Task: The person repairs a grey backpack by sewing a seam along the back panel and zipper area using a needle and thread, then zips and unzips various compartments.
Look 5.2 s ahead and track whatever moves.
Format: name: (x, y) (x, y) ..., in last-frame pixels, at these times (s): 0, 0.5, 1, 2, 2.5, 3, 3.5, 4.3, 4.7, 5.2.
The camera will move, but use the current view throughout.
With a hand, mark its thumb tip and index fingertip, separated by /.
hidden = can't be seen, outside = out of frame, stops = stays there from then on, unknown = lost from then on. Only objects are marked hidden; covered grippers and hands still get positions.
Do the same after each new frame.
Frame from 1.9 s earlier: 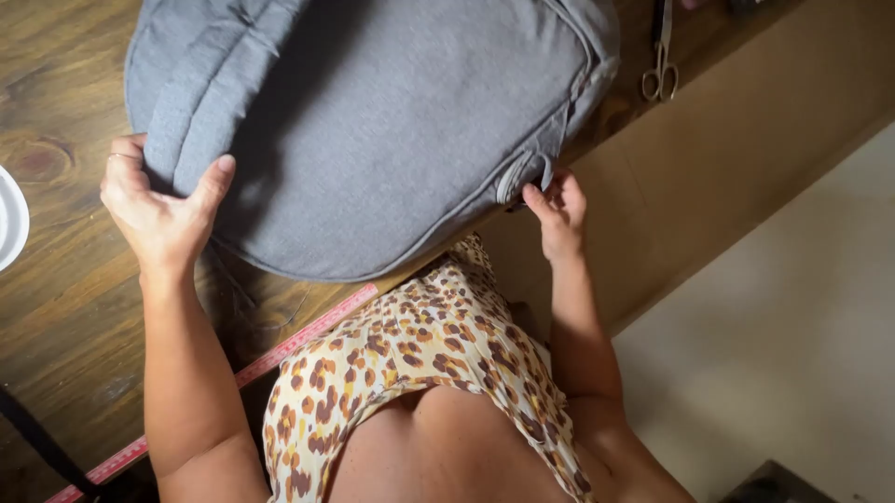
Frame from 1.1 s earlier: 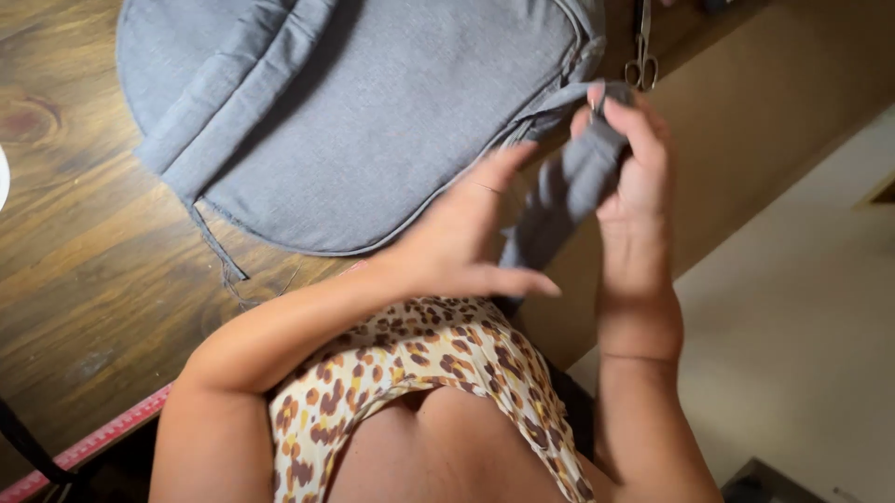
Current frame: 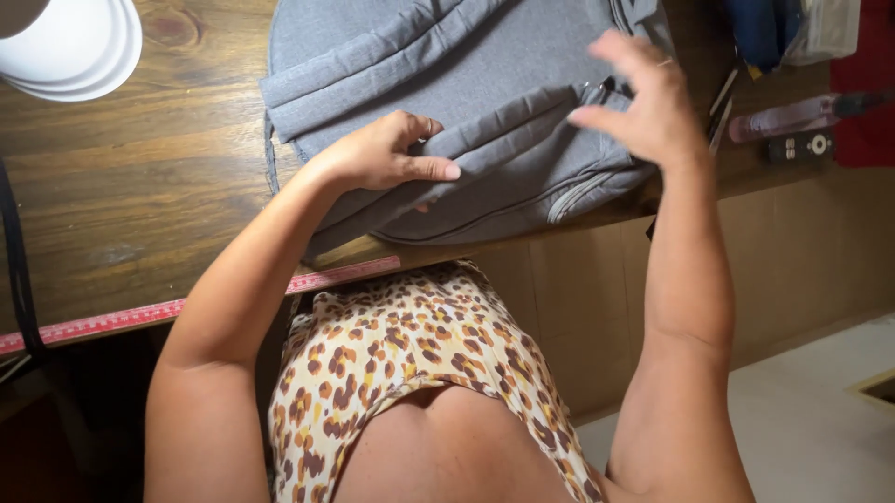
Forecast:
grey backpack: (468, 91) (490, 114) (509, 125) (496, 112) (492, 124) (524, 145) stops
thin grey fabric strip: (270, 161) (270, 161) (270, 161) (309, 189) (323, 194) (348, 197) (333, 185) (333, 184) (333, 185) (341, 183)
left hand: (460, 173)/(435, 171) (413, 211)/(411, 201) (412, 190)/(418, 195) (373, 152)/(354, 127) (412, 200)/(403, 171) (421, 209)/(423, 192) (418, 214)/(415, 198) (408, 213)/(406, 201) (407, 214)/(403, 206) (413, 213)/(410, 203)
right hand: (577, 114)/(590, 49) (604, 135)/(605, 125) (423, 198)/(415, 184) (404, 193)/(421, 180) (431, 221)/(410, 210) (445, 229)/(421, 214) (444, 211)/(425, 206) (409, 197)/(409, 184) (420, 199)/(432, 175) (405, 191)/(419, 182)

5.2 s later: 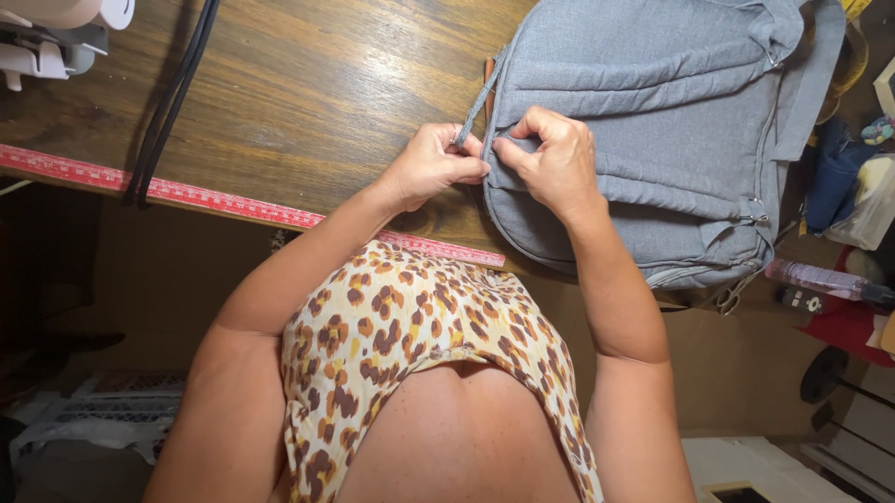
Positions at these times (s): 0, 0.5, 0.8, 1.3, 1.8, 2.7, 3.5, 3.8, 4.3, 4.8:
thin grey fabric strip: (477, 108) (470, 100) (469, 96) (466, 97) (461, 93) (461, 96) (464, 89) (463, 94) (468, 96) (473, 93)
left hand: (488, 170)/(487, 159) (480, 146)/(483, 138) (482, 148)/(487, 125) (485, 149)/(484, 133) (472, 139)/(479, 119) (477, 159)/(479, 133) (487, 134)/(489, 122) (480, 126)/(481, 124) (488, 132)/(488, 124) (490, 123)/(491, 119)
right hand: (496, 143)/(515, 139) (497, 129)/(511, 132) (496, 126)/(503, 130) (494, 128)/(496, 134) (496, 149)/(532, 127) (516, 166)/(485, 158) (507, 129)/(509, 118) (499, 128)/(504, 123) (496, 133)/(496, 127) (501, 130)/(510, 144)

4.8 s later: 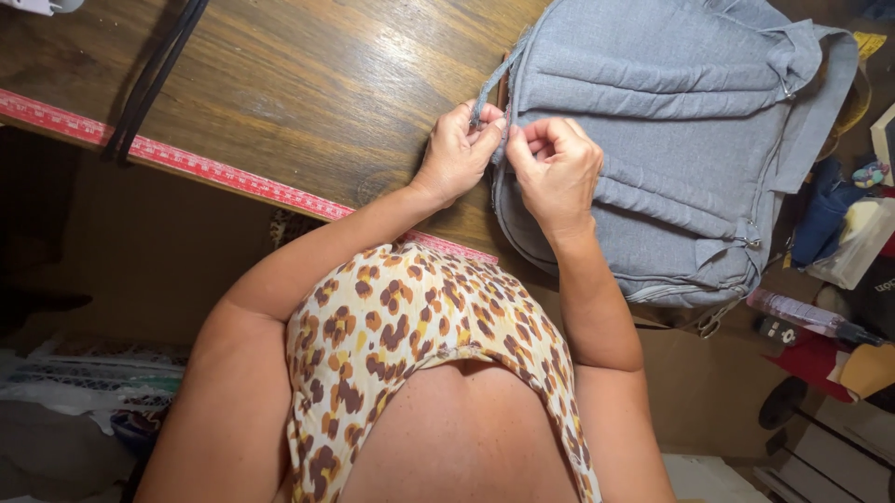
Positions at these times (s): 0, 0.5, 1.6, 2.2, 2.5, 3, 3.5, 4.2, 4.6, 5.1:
thin grey fabric strip: (489, 87) (491, 91) (497, 103) (496, 92) (497, 90) (495, 88) (492, 90) (493, 85) (497, 94) (510, 98)
left hand: (503, 120)/(504, 116) (517, 146)/(512, 124) (518, 136)/(511, 136) (514, 136)/(515, 132) (513, 137)/(518, 131) (502, 120)/(514, 136) (496, 118)/(507, 110) (519, 116)/(515, 94) (526, 134)/(512, 86) (541, 136)/(539, 112)
right hand: (516, 128)/(524, 143) (523, 132)/(524, 126) (506, 194)/(518, 190) (523, 192)/(523, 190) (513, 187)/(516, 184) (522, 166)/(520, 150) (533, 135)/(526, 114) (536, 111)/(535, 111) (539, 123)/(566, 71) (551, 97)/(576, 62)

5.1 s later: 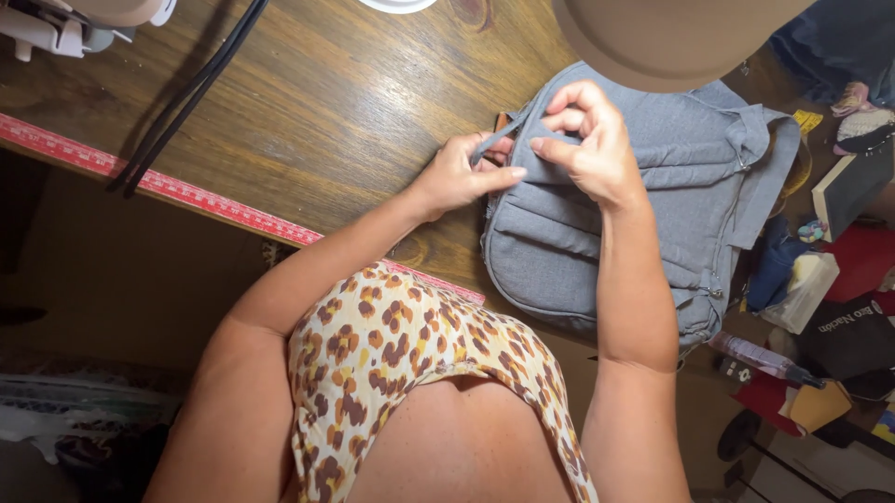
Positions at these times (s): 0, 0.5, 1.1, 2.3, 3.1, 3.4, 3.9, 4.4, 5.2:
grey backpack: (632, 203) (629, 204) (632, 202) (633, 200) (631, 200) (638, 203) (646, 199) (659, 199) (633, 195)
thin grey fabric strip: (492, 140) (490, 149) (512, 136) (499, 137) (495, 134) (499, 123) (511, 115) (547, 115) (485, 99)
left hand: (521, 177)/(519, 154) (511, 161)/(514, 158) (515, 166)/(503, 169) (514, 165)/(504, 158) (514, 156)/(508, 154) (502, 127)/(511, 151) (522, 169)/(532, 137) (549, 169)/(538, 142) (475, 80)/(468, 110)
right hand: (531, 143)/(555, 114) (540, 136)/(557, 117) (540, 171)/(547, 123) (521, 165)/(553, 119) (501, 185)/(523, 181) (513, 182)/(525, 180) (530, 182)/(540, 179) (569, 192)/(581, 192) (519, 189)/(527, 193)

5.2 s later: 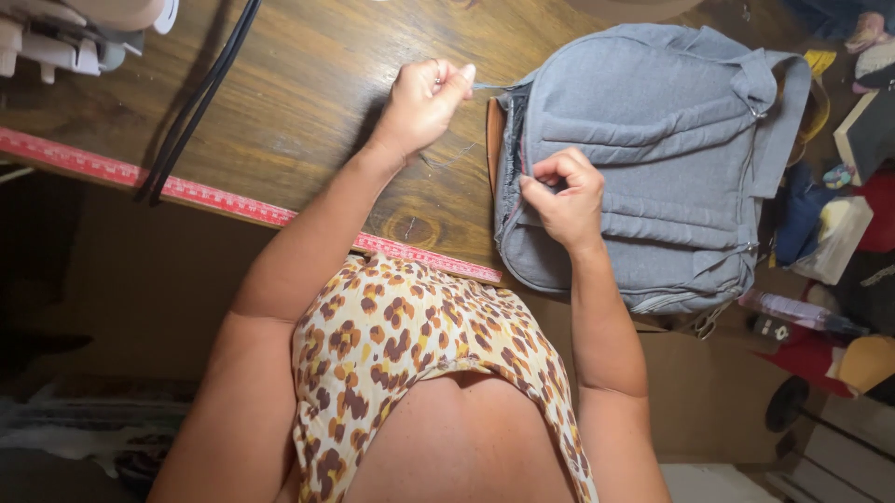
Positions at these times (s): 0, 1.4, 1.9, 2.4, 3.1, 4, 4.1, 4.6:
grey backpack: (643, 170) (629, 79) (632, 62) (661, 79) (653, 92) (652, 107) (648, 103) (666, 85)
metal scissors: (709, 320) (709, 320) (776, 246) (626, 251) (464, 131) (700, 250) (699, 247) (763, 286)
thin grey fabric strip: (482, 87) (449, 129) (426, 107) (450, 111) (437, 114) (355, 43) stops
left hand: (471, 68)/(467, 100) (394, 117)/(392, 119) (379, 87)/(379, 102) (423, 91)/(427, 113) (438, 96)/(445, 107) (434, 67)/(509, 45) (456, 67)/(485, 57) (510, 34)/(492, 11)
right hand: (525, 175)/(534, 179) (802, 178)/(803, 175) (694, 265)/(739, 258) (599, 308)/(573, 276) (449, 162)/(441, 179) (665, 270)/(677, 265) (669, 273)/(680, 260) (652, 218)/(654, 197)

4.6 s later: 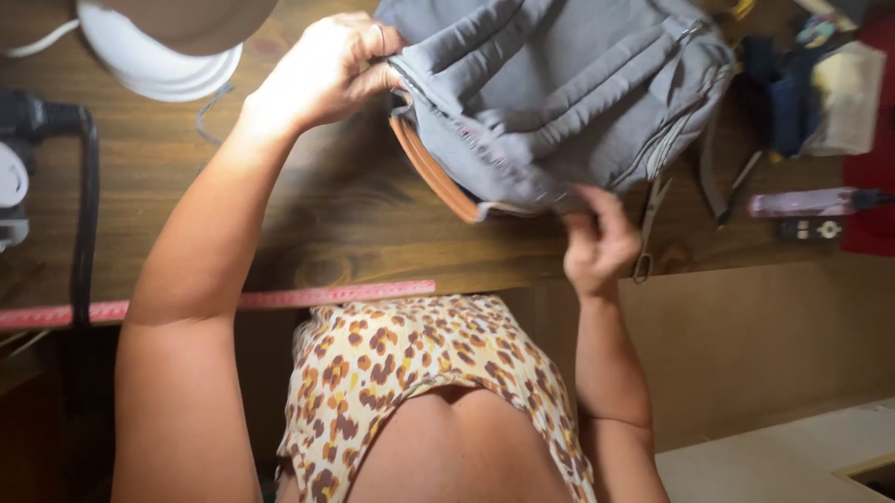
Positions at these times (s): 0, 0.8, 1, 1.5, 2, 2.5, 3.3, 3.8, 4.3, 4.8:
grey backpack: (559, 95) (548, 103) (541, 105) (552, 124) (562, 147) (567, 145) (579, 104) (603, 140) (517, 138) (520, 141)
left hand: (415, 81)/(399, 67) (492, 178)/(480, 162) (492, 190)/(468, 185) (487, 222)/(479, 220) (490, 239)/(483, 228) (488, 232)/(485, 226) (454, 109)/(438, 101) (441, 187)/(427, 205) (361, 187)/(344, 174) (441, 189)/(403, 166)
right hand: (579, 207)/(578, 189) (563, 180)/(559, 178) (553, 189)/(552, 184) (501, 212)/(500, 212) (508, 207)/(500, 219) (506, 207)/(503, 215) (672, 110)/(664, 126) (601, 128)/(598, 137) (477, 176)/(475, 185) (504, 184)/(496, 195)

